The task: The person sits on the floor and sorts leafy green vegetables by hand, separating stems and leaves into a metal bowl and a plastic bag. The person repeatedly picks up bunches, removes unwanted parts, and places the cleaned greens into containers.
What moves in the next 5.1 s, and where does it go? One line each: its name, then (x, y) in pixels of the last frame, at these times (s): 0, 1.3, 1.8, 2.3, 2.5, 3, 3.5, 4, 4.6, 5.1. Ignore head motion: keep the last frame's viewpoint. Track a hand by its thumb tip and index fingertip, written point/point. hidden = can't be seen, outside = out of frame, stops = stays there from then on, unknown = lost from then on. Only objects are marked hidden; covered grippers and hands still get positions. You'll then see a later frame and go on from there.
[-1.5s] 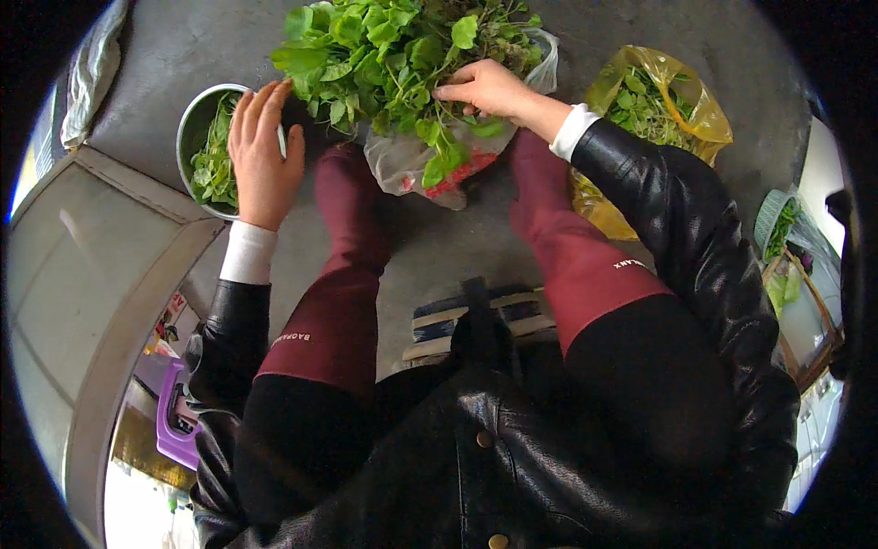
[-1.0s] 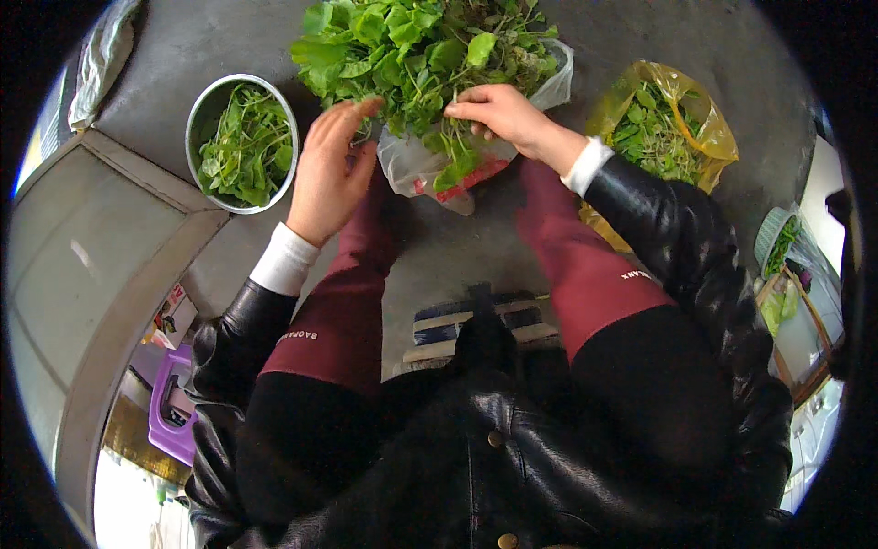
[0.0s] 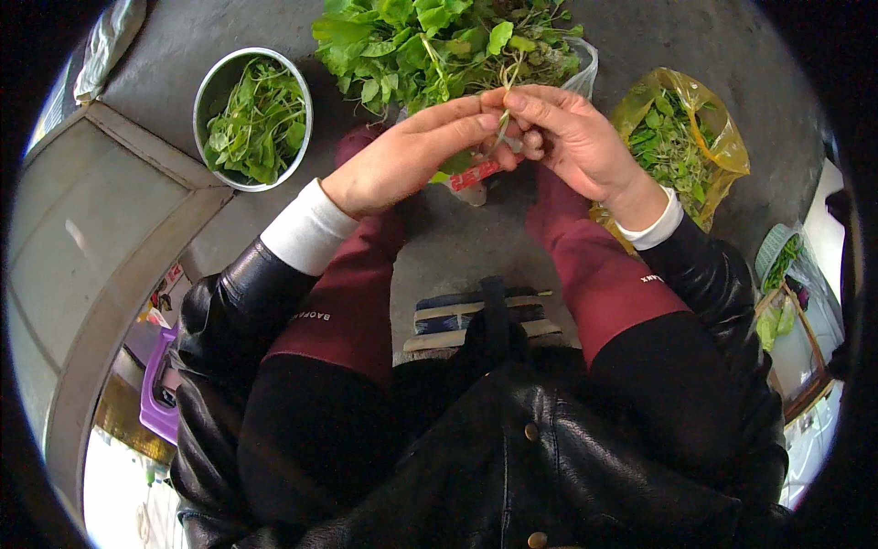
yellow plastic bag: (675, 145) (675, 145) (675, 145) (675, 145) (675, 145) (675, 145) (675, 145) (675, 145) (676, 163) (691, 157)
leafy sprig with long pale root: hidden hidden hidden (444, 78) (449, 83) (457, 111) (470, 86) hidden hidden hidden
left hand: (493, 117)/(519, 113) (319, 94)/(320, 83) (379, 106)/(384, 93) (412, 111)/(416, 98) (421, 111)/(426, 98) (459, 102)/(469, 115) (395, 101)/(422, 91) (262, 115)/(268, 102) (284, 104)/(286, 88) (298, 110)/(300, 94)
right hand: (518, 97)/(490, 102) (510, 49)/(511, 45) (489, 49)/(485, 53) (471, 68)/(443, 38) (463, 63)/(453, 52) (455, 88)/(470, 96) (549, 66)/(544, 76) (696, 156)/(694, 151) (635, 152)/(648, 146) (644, 188)/(649, 186)

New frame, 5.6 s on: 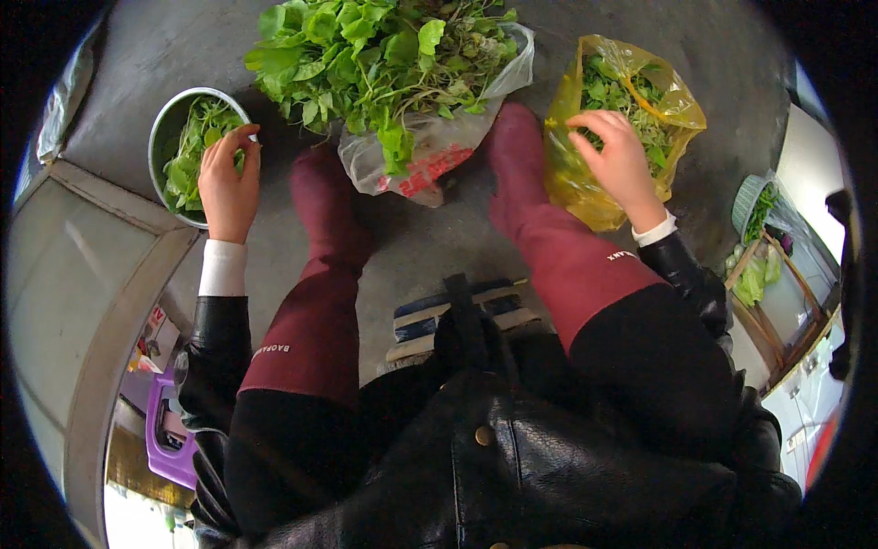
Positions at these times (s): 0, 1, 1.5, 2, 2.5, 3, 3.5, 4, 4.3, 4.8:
yellow plastic bag: (621, 128) (654, 146) (625, 135) (642, 141) stops
left hand: (253, 144)/(254, 129) (262, 147)/(263, 130) (261, 150)/(263, 132) (264, 151)/(266, 132) (271, 153)/(274, 135) (279, 148)/(282, 128) (286, 153)/(290, 136) (280, 162)/(281, 146) (279, 162)/(281, 146) (279, 155)/(282, 137)
right hand: (576, 136)/(580, 116) (706, 172)/(714, 162) (631, 148)/(626, 124) (577, 167)/(581, 137) (574, 175)/(572, 162) (654, 160)/(662, 144) (479, 191)/(472, 190) (467, 191)/(457, 187) (471, 193)/(449, 183) (633, 166)/(629, 148)

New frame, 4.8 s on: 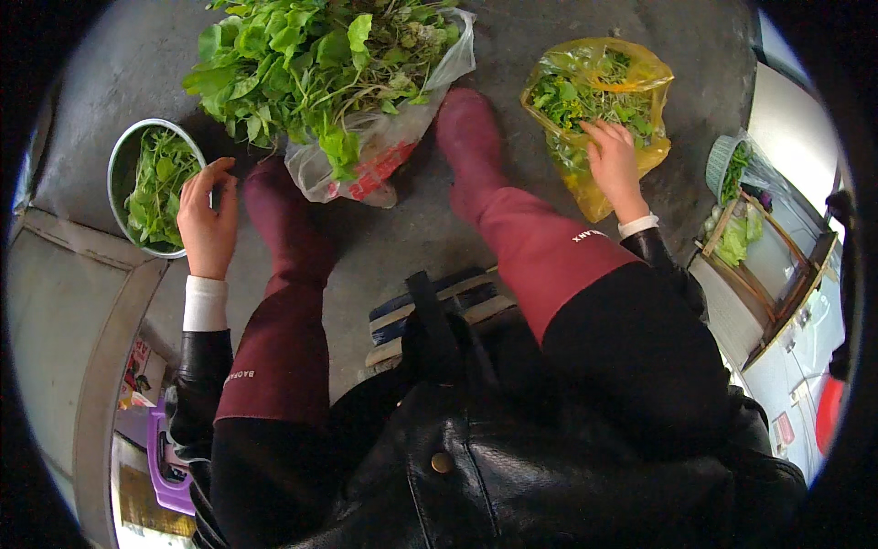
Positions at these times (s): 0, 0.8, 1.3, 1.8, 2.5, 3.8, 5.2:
yellow plastic bag: (598, 115) (600, 121) (591, 85) (551, 69) (569, 80) (570, 92) (570, 92)
left hand: (228, 180)/(228, 162) (230, 184)/(232, 164) (230, 185)/(230, 165) (231, 183)/(232, 164) (237, 184)/(237, 168) (245, 169)/(245, 154) (325, 137)/(337, 133)
right hand: (592, 137)/(586, 119) (589, 62)/(588, 49) (582, 6)/outside (568, 144)/(577, 137) (589, 187)/(591, 186) (452, 83)/(450, 72) (343, 142)/(345, 130)

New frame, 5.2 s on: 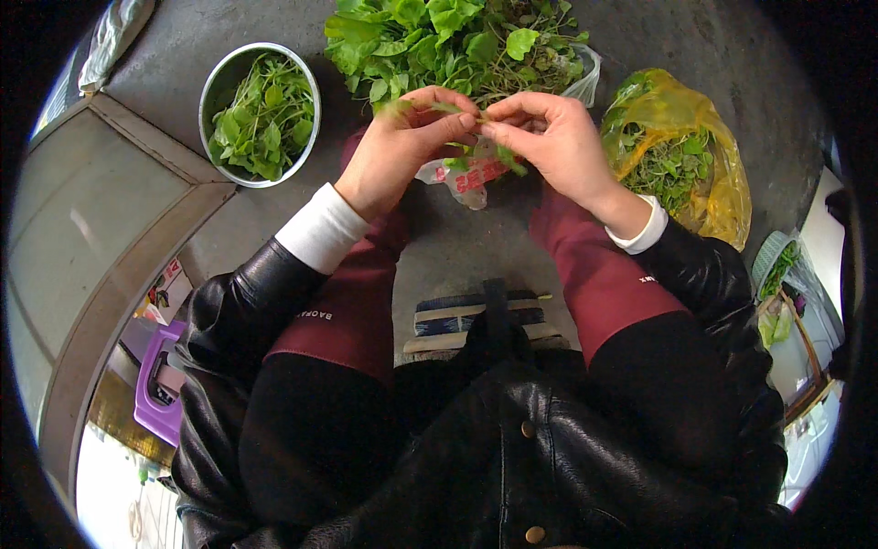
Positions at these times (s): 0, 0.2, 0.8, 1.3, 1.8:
small leafy green sprig: (473, 124) (468, 134) (246, 120) hidden hidden
thin-stemmed leafy sprig: hidden hidden hidden (480, 101) (449, 106)
left hand: (469, 119)/(477, 120) (466, 132)/(469, 127) (261, 127)/(258, 108) (286, 104)/(289, 85) (392, 96)/(398, 77)
right hand: (482, 130)/(484, 120) (490, 129)/(486, 122) (712, 193)/(718, 180) (521, 103)/(521, 93) (508, 110)/(504, 95)

